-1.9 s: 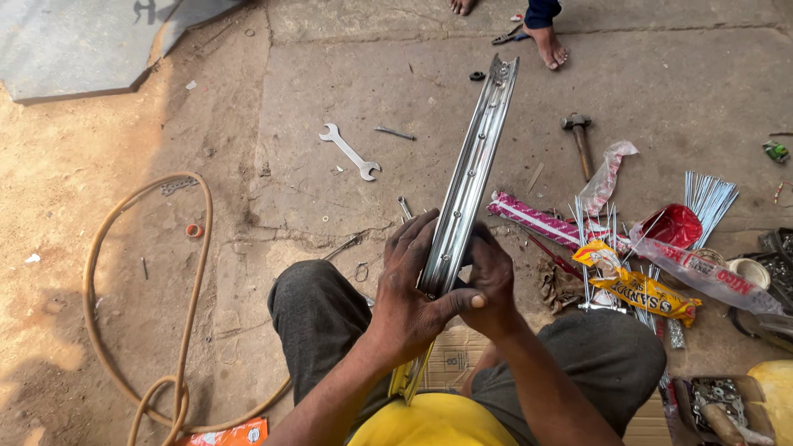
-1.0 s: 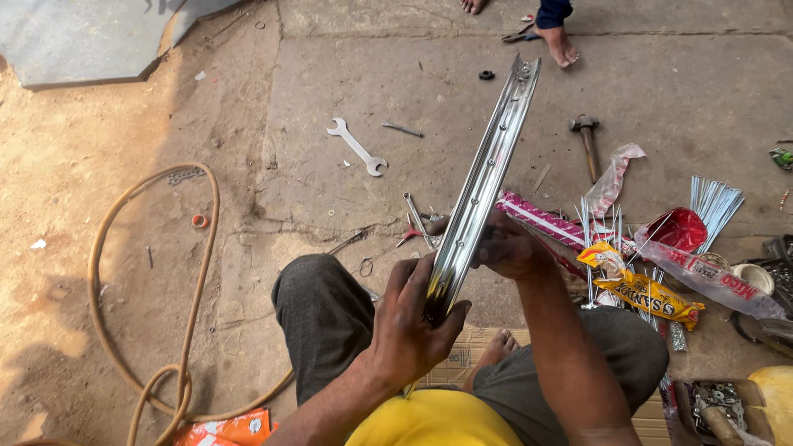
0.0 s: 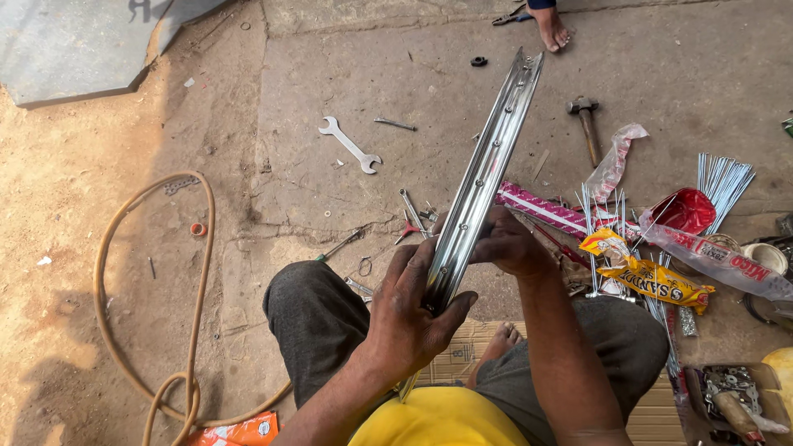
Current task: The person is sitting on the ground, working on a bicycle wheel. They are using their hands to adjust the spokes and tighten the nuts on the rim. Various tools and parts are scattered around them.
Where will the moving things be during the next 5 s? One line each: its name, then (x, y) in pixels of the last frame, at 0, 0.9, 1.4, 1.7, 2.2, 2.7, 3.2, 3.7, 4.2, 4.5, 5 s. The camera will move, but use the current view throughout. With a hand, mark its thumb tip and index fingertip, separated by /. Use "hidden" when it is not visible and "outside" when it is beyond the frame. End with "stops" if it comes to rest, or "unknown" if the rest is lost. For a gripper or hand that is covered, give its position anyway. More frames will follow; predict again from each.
chrome spoked bicycle wheel: (471, 208) (448, 211) (430, 217) (429, 222) (430, 219) (433, 226) (449, 221) (457, 220) (456, 222) (446, 213) (447, 217)
small metal spoke wrench: hidden hidden (451, 248) (443, 264) hidden hidden hidden hidden hidden hidden hidden
left hand: (469, 303)/(433, 243) (464, 295)/(420, 220) (468, 296)/(418, 214) (462, 300)/(412, 217) (463, 327)/(396, 243) (446, 308)/(399, 229) (483, 315)/(431, 223) (485, 309)/(432, 221) (488, 306)/(435, 214) (478, 301)/(427, 212) (475, 307)/(421, 223)
right hand: (476, 257)/(456, 236) (460, 245)/(443, 233) (429, 247)/(438, 226) (425, 259)/(429, 249) (443, 280)/(445, 265) (445, 247)/(430, 225) (431, 260)/(449, 244) (438, 251)/(449, 228) (448, 243)/(464, 238) (455, 261)/(450, 245) (442, 268)/(436, 238)

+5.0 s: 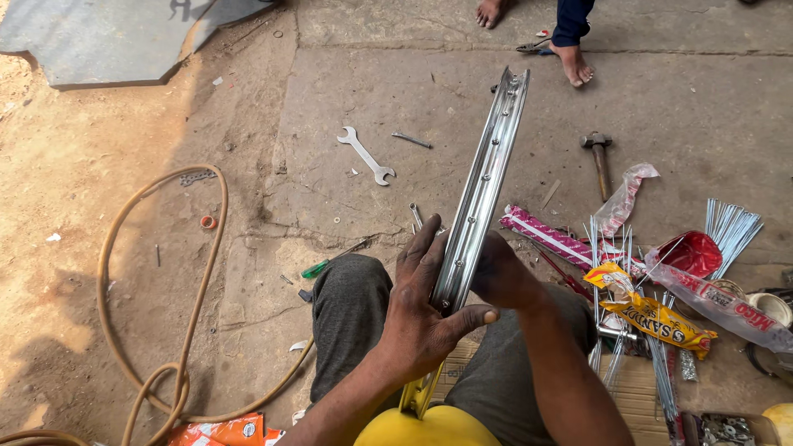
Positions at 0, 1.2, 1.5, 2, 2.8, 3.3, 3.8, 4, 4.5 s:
left hand: (493, 321)/(445, 233) (479, 292)/(438, 222) (494, 309)/(442, 225) (498, 306)/(448, 224) (492, 313)/(443, 232) (478, 331)/(440, 262) (497, 325)/(454, 236) (493, 327)/(448, 236) (499, 328)/(459, 239)
right hand: (458, 280)/(454, 249) (474, 243)/(459, 235) (460, 253)/(472, 239) (469, 249)/(465, 222) (466, 253)/(468, 233) (469, 290)/(472, 276) (465, 271)/(471, 243) (466, 266)/(476, 246) (489, 278)/(482, 240)

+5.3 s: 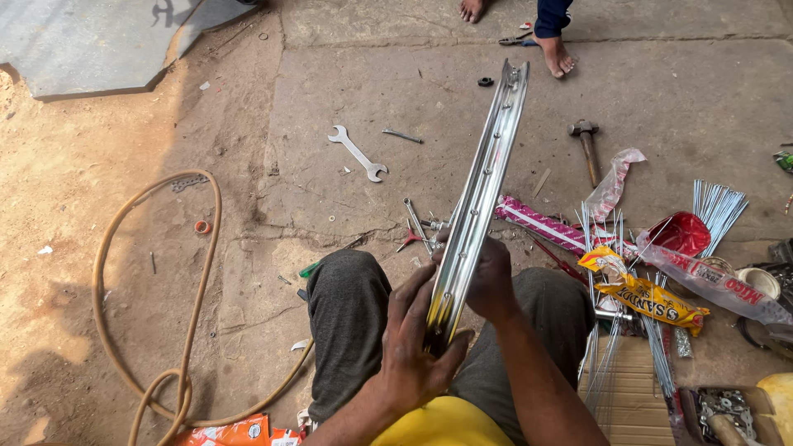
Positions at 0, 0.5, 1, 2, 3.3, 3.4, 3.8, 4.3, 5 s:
chrome spoked bicycle wheel: (472, 223) (452, 229) (449, 231) (445, 223) (466, 226) (461, 229) (460, 237) (457, 245) (450, 245)
left hand: (470, 335)/(436, 271) (465, 306)/(428, 234) (473, 307)/(423, 232) (470, 307)/(421, 233) (464, 321)/(425, 266) (460, 310)/(430, 253) (474, 312)/(434, 242) (483, 325)/(432, 242) (477, 316)/(426, 241)
right hand: (443, 257)/(444, 246) (454, 259)/(454, 245) (459, 285)/(456, 258) (441, 264)/(443, 255) (475, 256)/(480, 249) (465, 262)/(470, 255) (469, 252)/(454, 237) (481, 253)/(474, 250) (447, 263)/(456, 234)

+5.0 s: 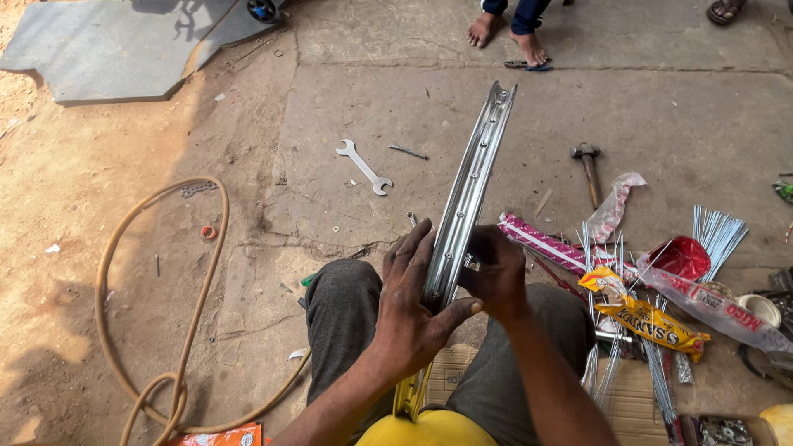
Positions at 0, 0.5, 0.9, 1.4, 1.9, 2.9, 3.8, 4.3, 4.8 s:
left hand: (480, 307)/(431, 230) (488, 318)/(442, 234) (489, 318)/(441, 229) (489, 318)/(440, 233) (491, 325)/(444, 240) (478, 336)/(432, 264) (478, 304)/(429, 226) (490, 314)/(438, 231) (487, 313)/(437, 232)
right hand: (451, 253)/(461, 225) (470, 264)/(455, 244) (496, 245)/(475, 240) (465, 256)/(477, 236) (446, 270)/(445, 252) (457, 266)/(470, 259) (446, 258)/(452, 231) (468, 271)/(463, 249) (461, 245)/(468, 239)

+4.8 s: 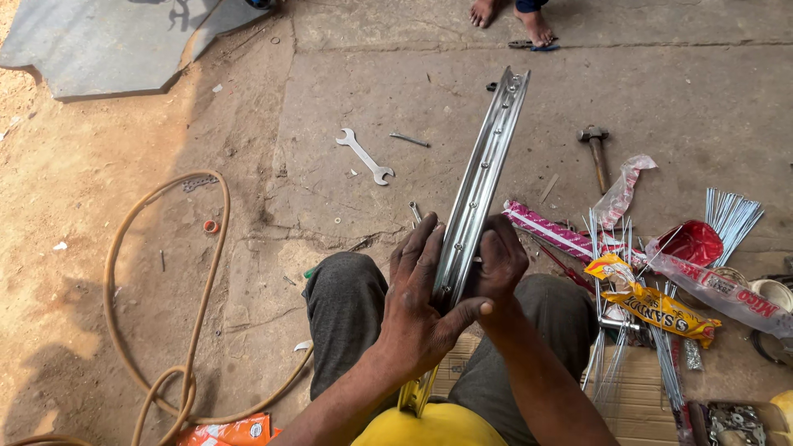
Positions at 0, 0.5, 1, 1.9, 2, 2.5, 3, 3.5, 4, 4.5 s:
left hand: (487, 313)/(436, 231) (492, 321)/(442, 235) (489, 315)/(439, 234) (480, 296)/(443, 222) (486, 289)/(444, 209) (500, 316)/(454, 225) (499, 304)/(451, 225) (499, 310)/(456, 229) (496, 307)/(448, 227) (493, 309)/(448, 229)
right hand: (461, 243)/(468, 237) (485, 259)/(472, 239) (470, 244)/(466, 233) (485, 225)/(471, 213) (484, 226)/(469, 210) (500, 241)/(486, 227) (458, 248)/(471, 228) (471, 251)/(484, 240) (465, 261)/(476, 225) (469, 264)/(463, 239)

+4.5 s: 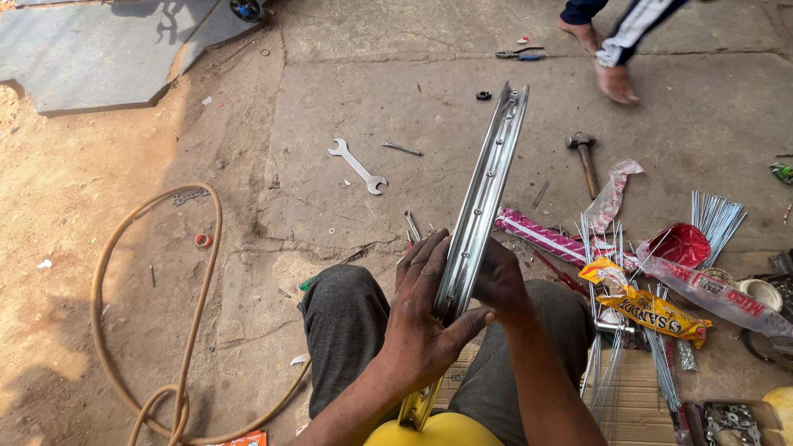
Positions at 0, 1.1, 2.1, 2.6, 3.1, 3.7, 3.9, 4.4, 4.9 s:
chrome spoked bicycle wheel: (471, 239) (460, 244) (494, 247) (476, 223) (454, 224) (442, 246) (436, 242) stops
left hand: (492, 316)/(446, 238) (480, 319)/(430, 242) (430, 331)/(417, 283) unknown
right hand: (465, 272)/(459, 248) (461, 271)/(474, 263) (467, 294)/(484, 289) (409, 315)/(416, 313) (403, 293)/(395, 279) (417, 313)/(420, 285) (420, 326)/(418, 296) (424, 297)/(424, 273) (433, 309)/(430, 281)

